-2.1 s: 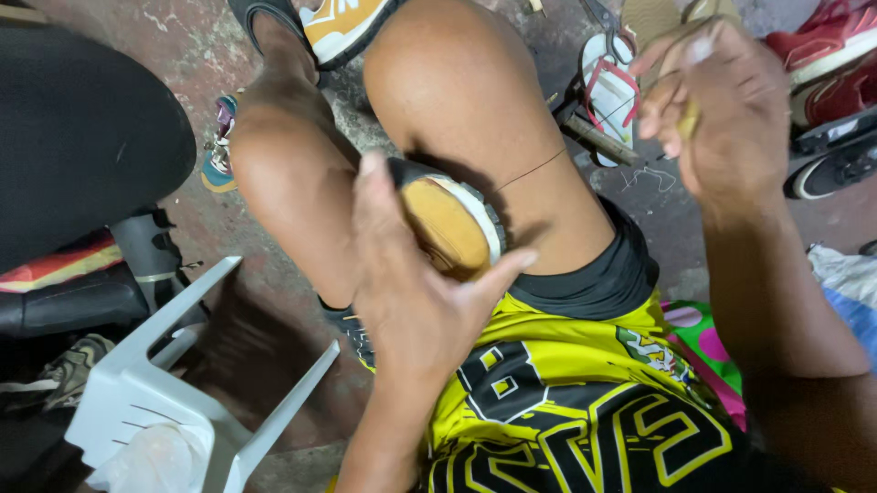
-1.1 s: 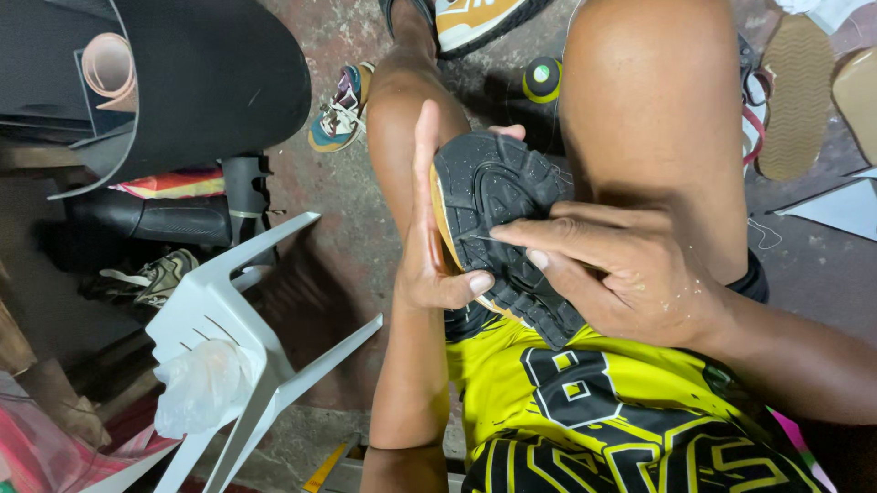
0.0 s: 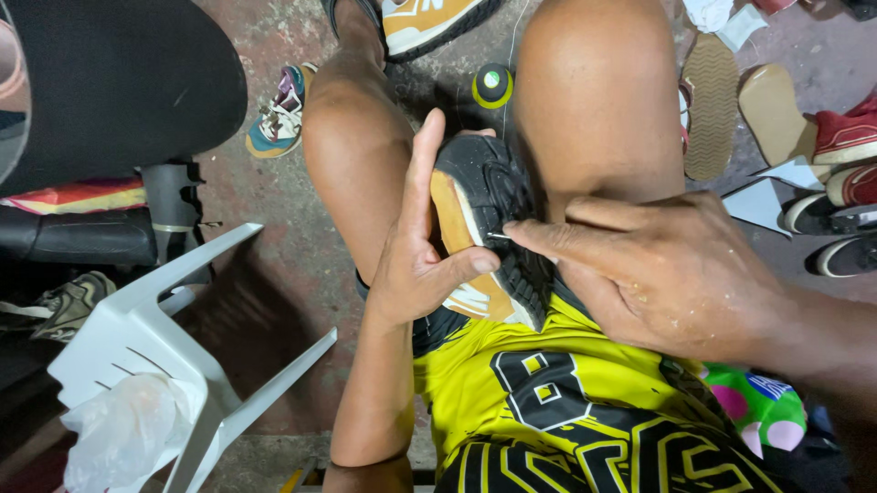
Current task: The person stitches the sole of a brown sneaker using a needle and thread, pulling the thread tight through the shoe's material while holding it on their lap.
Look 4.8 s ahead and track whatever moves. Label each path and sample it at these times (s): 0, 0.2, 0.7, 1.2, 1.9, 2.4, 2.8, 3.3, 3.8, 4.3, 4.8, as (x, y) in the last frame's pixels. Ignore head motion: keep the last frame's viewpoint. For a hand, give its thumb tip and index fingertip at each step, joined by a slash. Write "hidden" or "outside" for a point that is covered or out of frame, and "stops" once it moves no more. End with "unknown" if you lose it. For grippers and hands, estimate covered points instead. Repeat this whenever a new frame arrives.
brown sneaker with black sole: (486, 226) (491, 227) (517, 236) (517, 217) (519, 210) (518, 248) (530, 237) (522, 222) (534, 224) (510, 230) (512, 222)
wooden-handled stitching awl: (500, 237) (513, 237) (570, 230) (567, 223) (604, 240) (633, 254) (682, 229) (623, 218) hidden hidden hidden
left hand: (500, 265)/(428, 123) (526, 266)/(450, 129) (537, 263)/(486, 133) (547, 241)/(515, 117) (556, 229)/(527, 110) (529, 266)/(479, 147) (475, 330)/(463, 317) (426, 277)/(474, 225) (501, 267)/(528, 215) (528, 251)/(540, 237) (537, 237)/(546, 215)
right hand: (569, 266)/(519, 225) (587, 268)/(528, 231) (638, 248)/(587, 221) (645, 249)/(591, 209) (610, 240)/(601, 218) (635, 252)/(628, 237) (659, 233)/(638, 216) (652, 228)/(629, 214) (666, 223)/(638, 204) (609, 216)/(611, 213) (572, 225)/(582, 205)

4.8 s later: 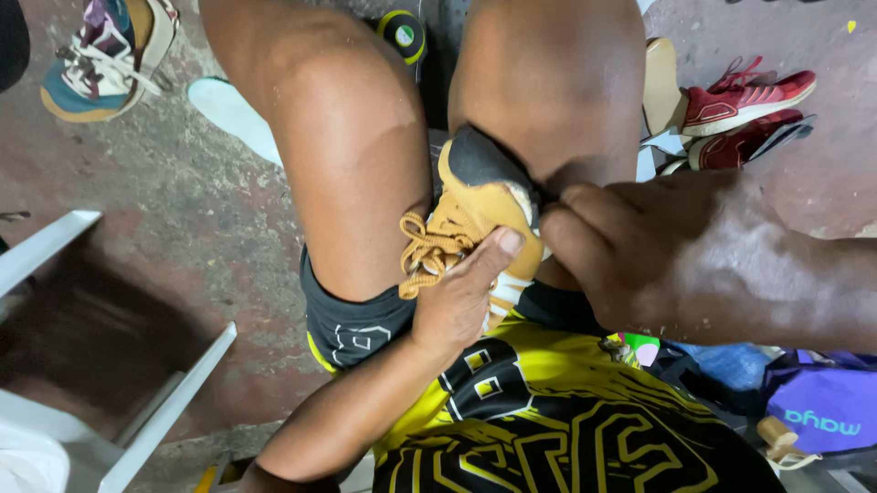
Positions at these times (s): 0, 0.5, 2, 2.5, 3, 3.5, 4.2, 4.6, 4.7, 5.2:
brown sneaker with black sole: (473, 219) (492, 236) (573, 204) (580, 180) (569, 168) (523, 176) (449, 218) (440, 232) stops
wooden-handled stitching awl: hidden (622, 192) hidden (736, 177) (726, 153) (661, 152) (637, 185) (630, 190) (635, 185) (641, 179)
black thread: hidden hidden (457, 291) (495, 297) (541, 304) (571, 279) (595, 259) (584, 261) stops
left hand: (506, 240)/(507, 208) (392, 339)/(448, 263) (314, 336)/(297, 335) (521, 270)/(501, 265) (479, 345)/(466, 335) (484, 270)/(477, 258) (477, 238)/(470, 233) (502, 196)/(494, 195) (507, 186)/(499, 188) (510, 180)/(497, 188)
right hand: (572, 246)/(586, 226) (611, 213)/(625, 184) (581, 228)/(585, 163) (560, 241)/(581, 215) (543, 256)/(557, 229) (502, 303)/(510, 260) (637, 202)/(609, 180) (641, 191)/(633, 176) (646, 186)/(638, 171) (649, 183)/(644, 166)

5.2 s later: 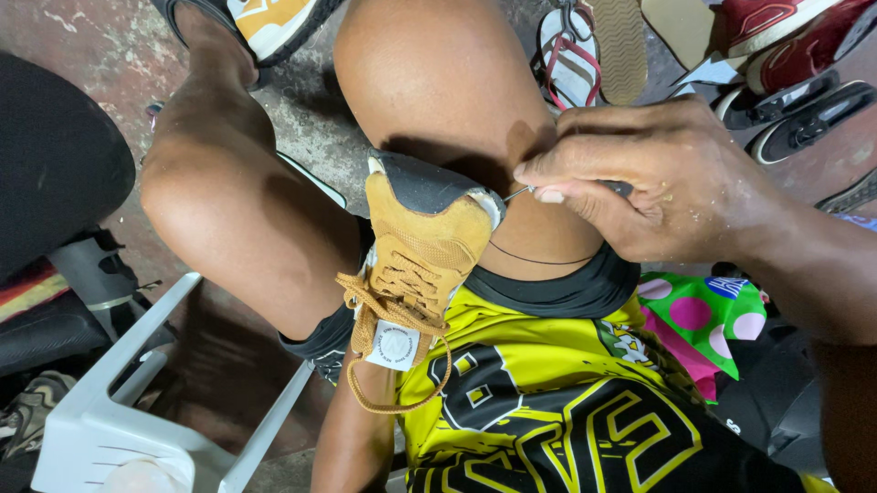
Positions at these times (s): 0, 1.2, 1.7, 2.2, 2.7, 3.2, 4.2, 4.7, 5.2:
brown sneaker with black sole: (418, 253) (409, 274) (403, 282) (399, 264) (363, 271) (384, 304) (410, 265) (415, 250) (419, 246)
wooden-handled stitching awl: (534, 189) hidden (509, 155) (476, 190) (388, 246) (371, 319) (452, 260) (482, 235) hidden
black thread: (541, 260) (542, 279) (539, 279) hidden hidden hidden hidden hidden hidden
left hand: (477, 192)/(466, 203) (449, 275)/(449, 262) (445, 294)/(449, 271) (295, 376)/(282, 346) (416, 313)/(266, 172) (364, 377)/(320, 163) (459, 286)/(358, 154) (466, 268)/(369, 149) (469, 255)/(376, 145)
right hand: (543, 191)/(533, 176) (490, 232)/(503, 167) (529, 169)/(523, 145) (457, 242)/(422, 175) (456, 258)/(406, 244) (450, 304)/(390, 303) (538, 259)/(469, 251) (581, 259)/(508, 224) (544, 262)/(496, 232)

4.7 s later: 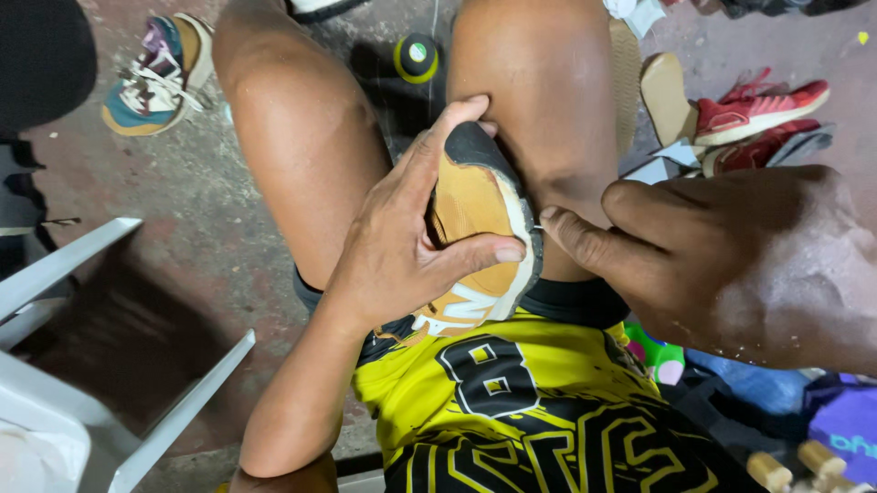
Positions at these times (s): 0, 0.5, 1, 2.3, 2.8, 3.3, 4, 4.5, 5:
brown sneaker with black sole: (480, 226) (480, 224) (480, 248) (490, 199) (475, 208) (469, 207) (485, 208) (487, 198) (490, 168)
wooden-handled stitching awl: (539, 227) hidden hidden hidden hidden (594, 195) hidden hidden (652, 122)
left hand: (523, 255)/(464, 110) (529, 243)/(466, 109) (431, 251)/(391, 186) (371, 220)/(466, 190) (335, 232)/(455, 188) (334, 229)/(444, 186) (417, 260)/(465, 195) (363, 233)/(463, 186) (370, 337)/(446, 239)
right hand: (633, 267)/(574, 220) (605, 263)/(571, 223) (607, 243)/(593, 237) (631, 203)/(634, 195) (591, 233)/(627, 196) (595, 229)/(614, 193) (626, 202)/(607, 197) (602, 179)/(615, 162) (451, 293)/(480, 253)

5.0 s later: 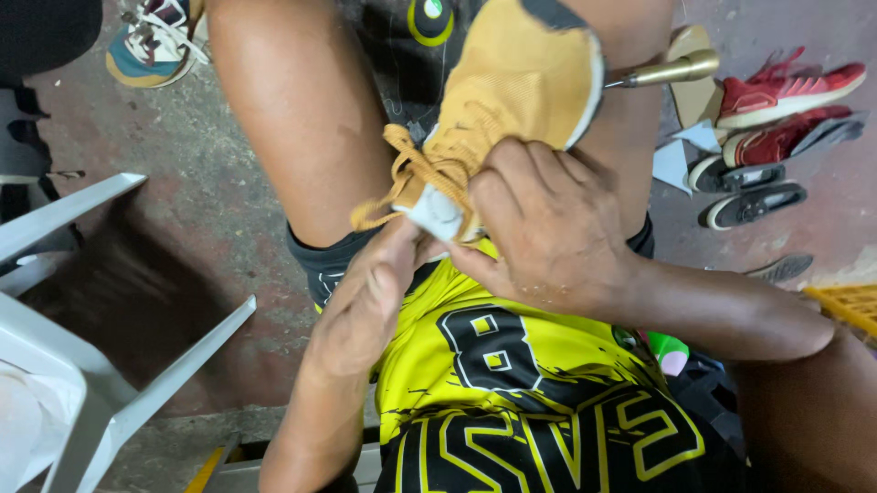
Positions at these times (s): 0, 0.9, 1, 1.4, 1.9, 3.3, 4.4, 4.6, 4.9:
brown sneaker with black sole: (500, 116) (580, 145) (597, 133) (606, 111) (609, 97) (437, 183) (433, 168) (427, 178) (425, 187)
wooden-handled stitching awl: (665, 71) hidden hidden hidden (770, 90) (675, 131) (590, 115) (595, 114) (601, 111)
black thread: hidden (362, 261) (402, 208) (224, 260) (264, 210) (284, 207) (286, 195) (289, 194) (291, 204)
left hand: (371, 259)/(451, 186) (248, 279)/(255, 276) (166, 270)/(173, 270) (494, 219)/(514, 172) (455, 215)/(450, 208) (444, 199)/(447, 182) (439, 196)/(446, 180) stops
right hand: (452, 245)/(484, 203) (642, 131)/(649, 151) (650, 133)/(649, 148) (627, 141)/(654, 155) (597, 136)/(664, 150) (627, 154)/(602, 145) (612, 132)/(609, 112) (605, 149)/(603, 111) (579, 170)/(598, 125)

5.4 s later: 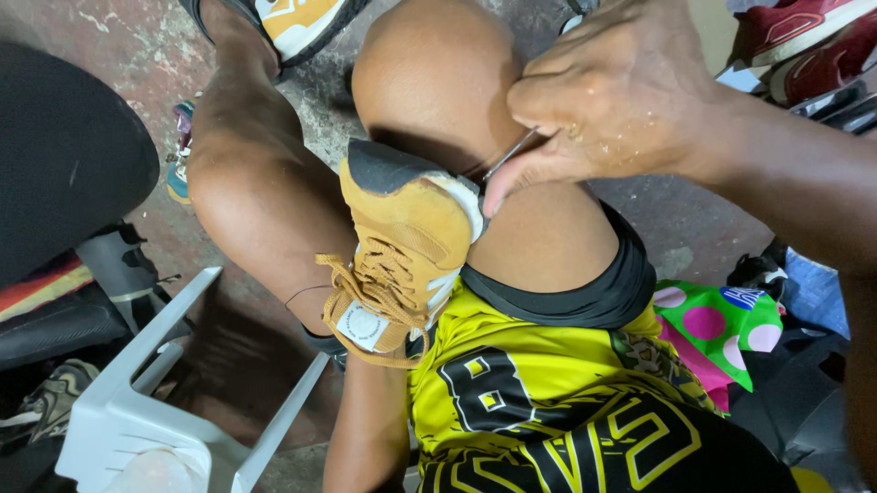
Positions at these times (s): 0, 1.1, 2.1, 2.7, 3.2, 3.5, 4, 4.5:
brown sneaker with black sole: (401, 240) (411, 226) (411, 282) stops
wooden-handled stitching awl: (518, 148) hidden hidden (500, 262) (532, 231) (519, 225) (411, 268) hidden
black thread: (306, 289) (509, 204) (430, 246) (407, 248) (363, 240) (441, 289) (406, 294) (442, 296)
left hand: (420, 241)/(427, 221) (484, 293)/(330, 163) (377, 234)/(379, 238) (304, 268)/(285, 216) (364, 268)/(325, 212) (437, 288)/(353, 206) (455, 282)/(335, 197) (447, 293)/(248, 196)
right hand: (506, 207)/(571, 121) (539, 199)/(622, 156) (476, 277)/(530, 221) (459, 287)/(461, 270) (515, 269)/(508, 259) (474, 281)/(469, 250) (433, 299)/(438, 262) (582, 56)/(577, 37)

